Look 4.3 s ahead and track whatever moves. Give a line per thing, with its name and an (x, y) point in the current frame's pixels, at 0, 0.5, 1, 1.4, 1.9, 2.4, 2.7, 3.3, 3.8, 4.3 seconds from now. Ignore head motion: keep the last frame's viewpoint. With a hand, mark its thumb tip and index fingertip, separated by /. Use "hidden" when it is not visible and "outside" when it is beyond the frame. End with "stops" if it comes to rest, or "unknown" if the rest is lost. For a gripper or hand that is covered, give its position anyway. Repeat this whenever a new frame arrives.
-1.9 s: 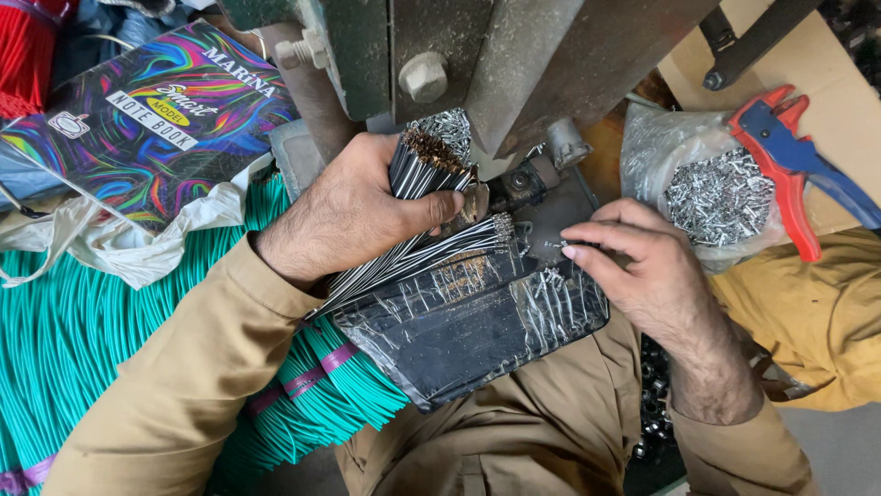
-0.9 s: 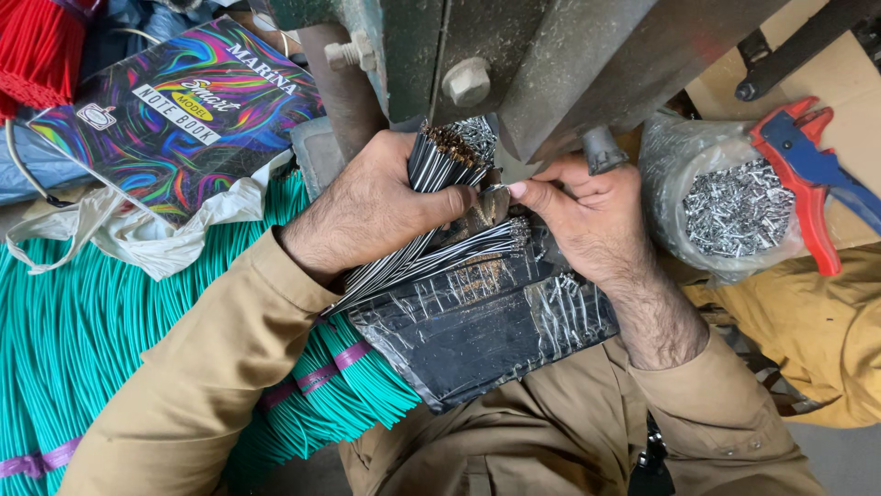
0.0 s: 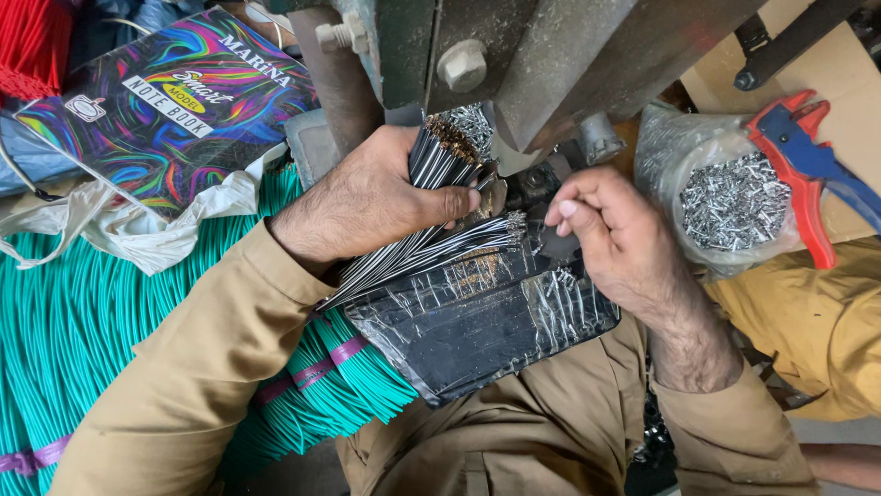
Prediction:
left hand: (474, 204)/(470, 201) (466, 192)/(471, 184) (467, 189)/(466, 190) (474, 197)/(475, 186) (471, 194)/(472, 186) (469, 195)/(473, 183) (470, 196)/(471, 187) (477, 210)/(480, 191) (469, 198)/(470, 189) (467, 194)/(472, 180)
right hand: (562, 207)/(556, 196) (515, 179)/(512, 170) (523, 197)/(520, 185) (548, 229)/(544, 222) (518, 178)/(515, 170) (515, 184)/(515, 179) (559, 245)/(550, 229) (586, 190)/(587, 182) (530, 175)/(534, 172) (522, 179)/(519, 173)

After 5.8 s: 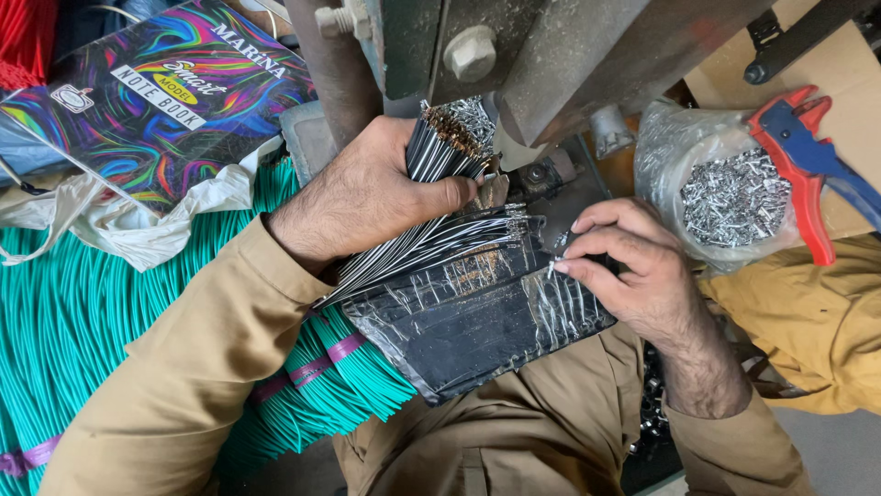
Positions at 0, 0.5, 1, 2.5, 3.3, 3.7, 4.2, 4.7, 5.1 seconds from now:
small silver wire terminal: (552, 266) (540, 166) (498, 173) hidden hidden hidden hidden hidden hidden
small silver wire terminal: hidden hidden hidden hidden hidden hidden (564, 208) (562, 195) (559, 185)
right hand: (563, 266)/(573, 253) (559, 184)/(555, 171) (517, 175)/(513, 166) (565, 240)/(562, 229) (589, 214)/(561, 206) (583, 209)/(566, 201) (571, 215)/(568, 196) (567, 214)/(574, 203) (573, 196)/(572, 183)

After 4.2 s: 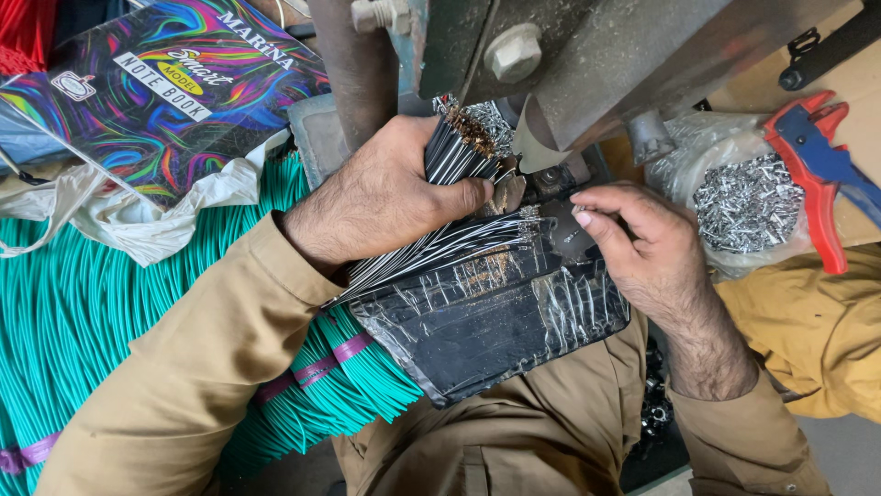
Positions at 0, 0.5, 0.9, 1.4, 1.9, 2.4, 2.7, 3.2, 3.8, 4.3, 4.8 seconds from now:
small silver wire terminal: (575, 209) (573, 197) (572, 186) (517, 174) (508, 175) hidden hidden hidden hidden hidden hidden
left hand: (487, 195)/(491, 177) (486, 196)/(490, 181) (489, 198)/(494, 174) (481, 188)/(481, 176) (478, 189)/(484, 172) (482, 198)/(495, 169) (482, 197)/(493, 167) (489, 201)/(498, 166) (493, 202)/(499, 162) (481, 191)/(476, 186) (483, 188)/(483, 181)
right hand: (582, 217)/(580, 197) (577, 216)/(585, 205) (585, 198)/(585, 185) (536, 174)/(534, 158) (532, 180)/(531, 167) (581, 240)/(571, 224) (575, 232)/(575, 221) (585, 208)/(587, 205) (580, 215)/(582, 203) (557, 176)/(554, 170) (530, 177)/(529, 158)

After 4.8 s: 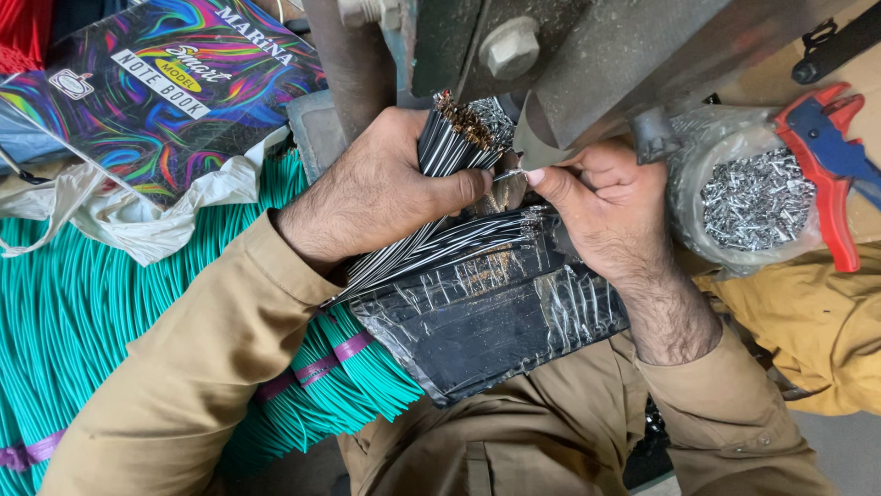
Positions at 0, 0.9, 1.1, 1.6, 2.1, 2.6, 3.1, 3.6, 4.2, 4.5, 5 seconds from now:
bundle of black and white striped wires: (452, 143) (456, 146) (459, 148) (455, 145) (450, 144) (449, 145) (435, 149) (436, 151) (445, 148) stops
left hand: (485, 185)/(486, 178) (489, 192)/(497, 176) (493, 193)/(500, 165) (487, 187)/(485, 184) (484, 181)/(484, 177) (482, 180)/(476, 181) (472, 188)/(462, 191) (475, 188)/(467, 187) (483, 188)/(471, 192) (488, 193)/(477, 184) (482, 183)/(480, 177)
right hand: (533, 173)/(533, 154) (577, 256)/(576, 235) (584, 254)/(585, 233) (599, 203)/(596, 196) (539, 172)/(537, 159) (533, 177)/(531, 167) (459, 470)/(453, 478) outside/(417, 491) (578, 258)/(577, 246) (575, 198)/(573, 189) (531, 172)/(532, 164)

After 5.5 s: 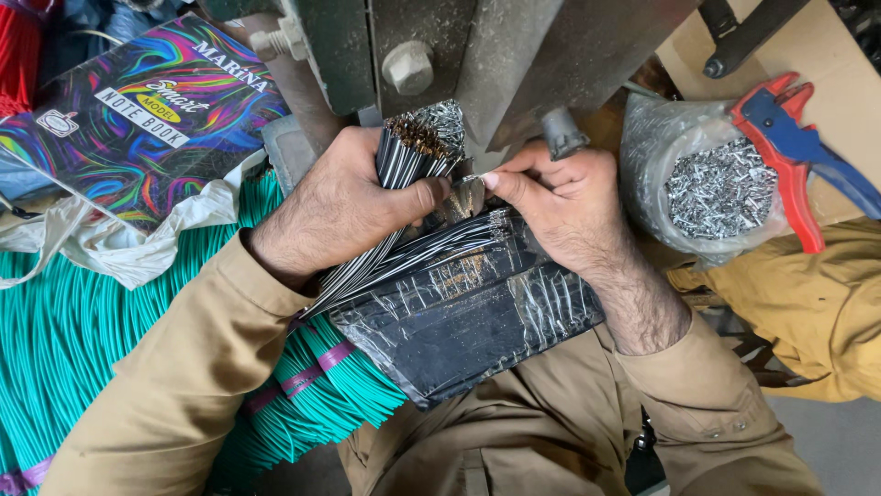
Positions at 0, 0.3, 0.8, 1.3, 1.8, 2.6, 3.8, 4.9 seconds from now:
left hand: (443, 189)/(436, 192) (448, 194)/(438, 201) (451, 193)/(441, 197) (451, 195)/(447, 193) (453, 191)/(455, 182) (451, 195)/(452, 185) (457, 196)/(450, 199) (452, 199)/(449, 193)
right hand: (497, 182)/(495, 177) (552, 229)/(546, 215) (571, 341)/(569, 321) (536, 192)/(528, 185) (498, 177)/(502, 174) (644, 180)/(642, 165) (577, 268)/(569, 254) (584, 246)/(575, 232)

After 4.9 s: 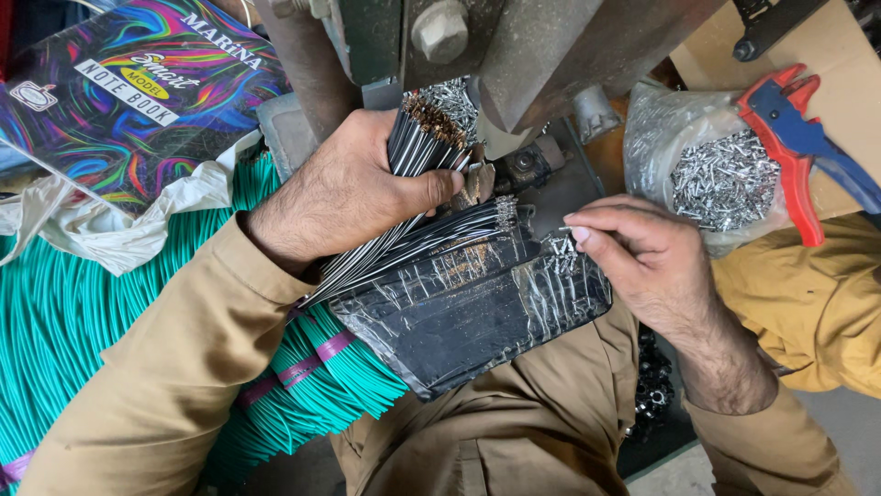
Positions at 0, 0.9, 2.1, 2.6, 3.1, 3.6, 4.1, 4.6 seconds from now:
small silver wire terminal: (566, 229) (498, 160) hidden hidden hidden hidden hidden hidden
small silver wire terminal: hidden hidden (545, 223) (498, 162) hidden hidden hidden hidden
small silver wire terminal: hidden hidden hidden hidden hidden hidden (533, 158) (489, 164)
right hand: (586, 237)/(577, 222) (515, 163)/(512, 152) (565, 226)/(566, 210) (521, 165)/(520, 159) (508, 165)/(511, 159) (555, 225)/(549, 206) (548, 172)/(545, 159) (508, 167)/(507, 160)

